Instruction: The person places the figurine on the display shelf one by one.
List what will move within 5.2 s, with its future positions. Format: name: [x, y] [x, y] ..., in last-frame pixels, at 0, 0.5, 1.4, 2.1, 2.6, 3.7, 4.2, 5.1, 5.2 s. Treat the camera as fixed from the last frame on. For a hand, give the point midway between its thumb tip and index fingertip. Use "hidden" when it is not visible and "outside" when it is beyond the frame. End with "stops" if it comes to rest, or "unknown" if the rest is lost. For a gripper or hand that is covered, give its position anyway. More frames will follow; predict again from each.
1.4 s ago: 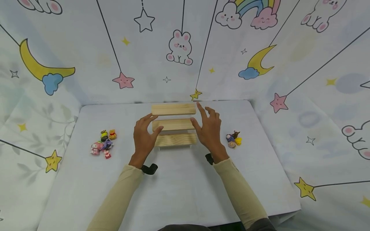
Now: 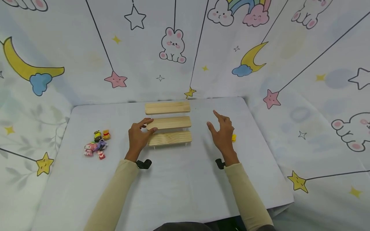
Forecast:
brown reindeer figurine: [230, 131] [230, 131] [230, 131] [229, 131] [229, 131] [221, 119] [216, 115] [205, 109] [204, 108]
right hand: [212, 117] [226, 120] [233, 129] [231, 131] [232, 129] [225, 116] [221, 112] [209, 106] [208, 105]

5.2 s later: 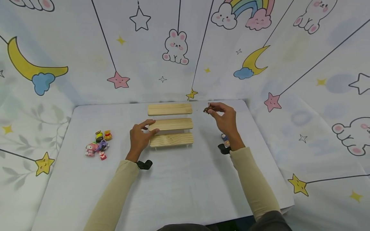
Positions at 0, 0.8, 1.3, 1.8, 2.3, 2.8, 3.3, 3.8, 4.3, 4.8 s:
brown reindeer figurine: [206, 110] [193, 108] [188, 106] stops
right hand: [210, 107] [195, 104] [190, 103] [187, 103] [185, 103] [185, 102] [188, 100] [195, 100] [203, 103] [211, 108]

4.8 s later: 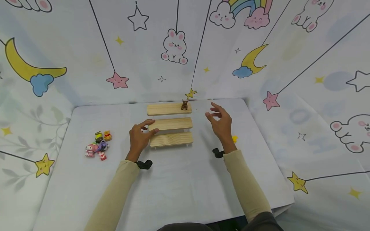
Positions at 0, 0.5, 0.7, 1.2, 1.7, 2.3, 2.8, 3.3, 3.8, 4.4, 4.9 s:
blue and purple figurine: [225, 136] [225, 136] [225, 136] [225, 136] [225, 136] [225, 136] [226, 135] [226, 134] [225, 131] [222, 128] [217, 124]
right hand: [210, 108] [218, 113] [222, 115] [226, 121] [226, 128] [225, 131] [224, 132] [224, 133] [224, 130] [222, 128] [217, 125]

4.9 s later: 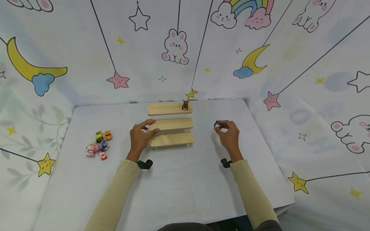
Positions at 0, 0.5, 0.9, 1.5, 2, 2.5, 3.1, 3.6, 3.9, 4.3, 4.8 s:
blue and purple figurine: [218, 124] [212, 123] [207, 121] [201, 120] [195, 119] [191, 121] [189, 122] stops
right hand: [218, 125] [212, 124] [207, 121] [200, 119] [194, 119] [191, 120] [188, 122] [187, 123] [186, 122] [185, 122] [190, 122]

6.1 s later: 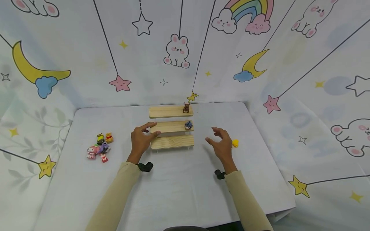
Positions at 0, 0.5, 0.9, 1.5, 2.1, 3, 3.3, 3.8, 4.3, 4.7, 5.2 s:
peach-colored figurine: [228, 146] [228, 146] [228, 146] [228, 146] [228, 146] [226, 147] [225, 147] [222, 145] [216, 141] [211, 141] [204, 140]
right hand: [210, 134] [217, 137] [223, 138] [228, 141] [230, 143] [228, 146] [226, 147] [223, 145] [216, 142] [211, 141] [204, 140]

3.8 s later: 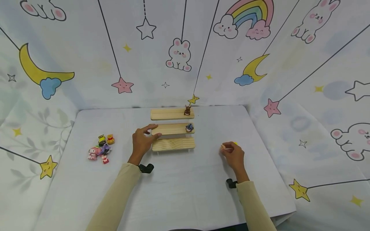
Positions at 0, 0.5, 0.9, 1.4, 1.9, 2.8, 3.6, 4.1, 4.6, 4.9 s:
peach-colored figurine: [223, 147] [217, 144] [212, 143] [205, 142] [198, 141] [191, 143] stops
right hand: [224, 148] [217, 144] [212, 144] [204, 142] [197, 141] [190, 144] [189, 143] [190, 142] stops

